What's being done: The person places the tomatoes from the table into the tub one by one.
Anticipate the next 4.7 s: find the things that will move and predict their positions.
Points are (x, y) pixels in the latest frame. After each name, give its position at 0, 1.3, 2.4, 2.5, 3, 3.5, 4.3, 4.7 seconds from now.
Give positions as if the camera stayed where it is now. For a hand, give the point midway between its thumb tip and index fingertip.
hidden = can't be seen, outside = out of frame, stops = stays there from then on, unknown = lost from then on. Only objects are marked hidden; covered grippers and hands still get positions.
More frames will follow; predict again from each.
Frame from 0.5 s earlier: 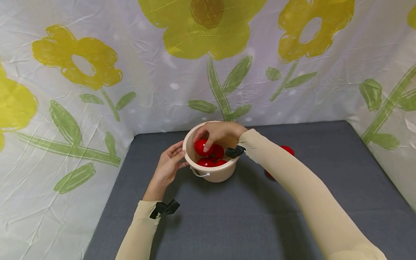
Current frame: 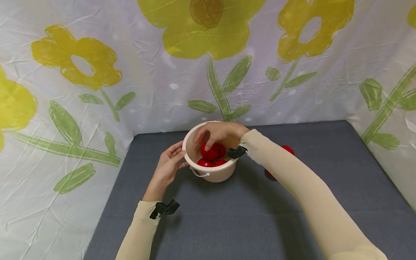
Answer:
red tomato: (288, 150) (288, 150) (284, 154) (284, 154) (283, 145) (266, 130) (235, 116) (219, 123)
right hand: (197, 146) (240, 127) (276, 154) (276, 153) (276, 144) (260, 127) (228, 112) (213, 119)

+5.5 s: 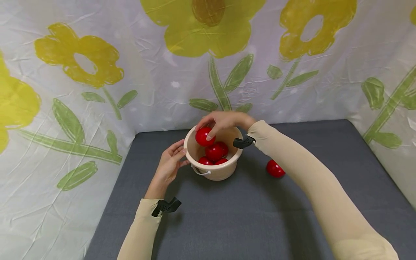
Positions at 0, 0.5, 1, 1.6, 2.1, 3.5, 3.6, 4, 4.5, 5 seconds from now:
red tomato: (205, 136) (201, 154) stops
red tomato: (275, 169) (275, 169) (275, 169) (275, 169) (275, 169) (275, 152) (274, 145) (256, 123) (226, 123) (221, 135)
right hand: (198, 134) (199, 134) (201, 136) (231, 125) (262, 140) (267, 150) (266, 143) (249, 119) (219, 121) (212, 134)

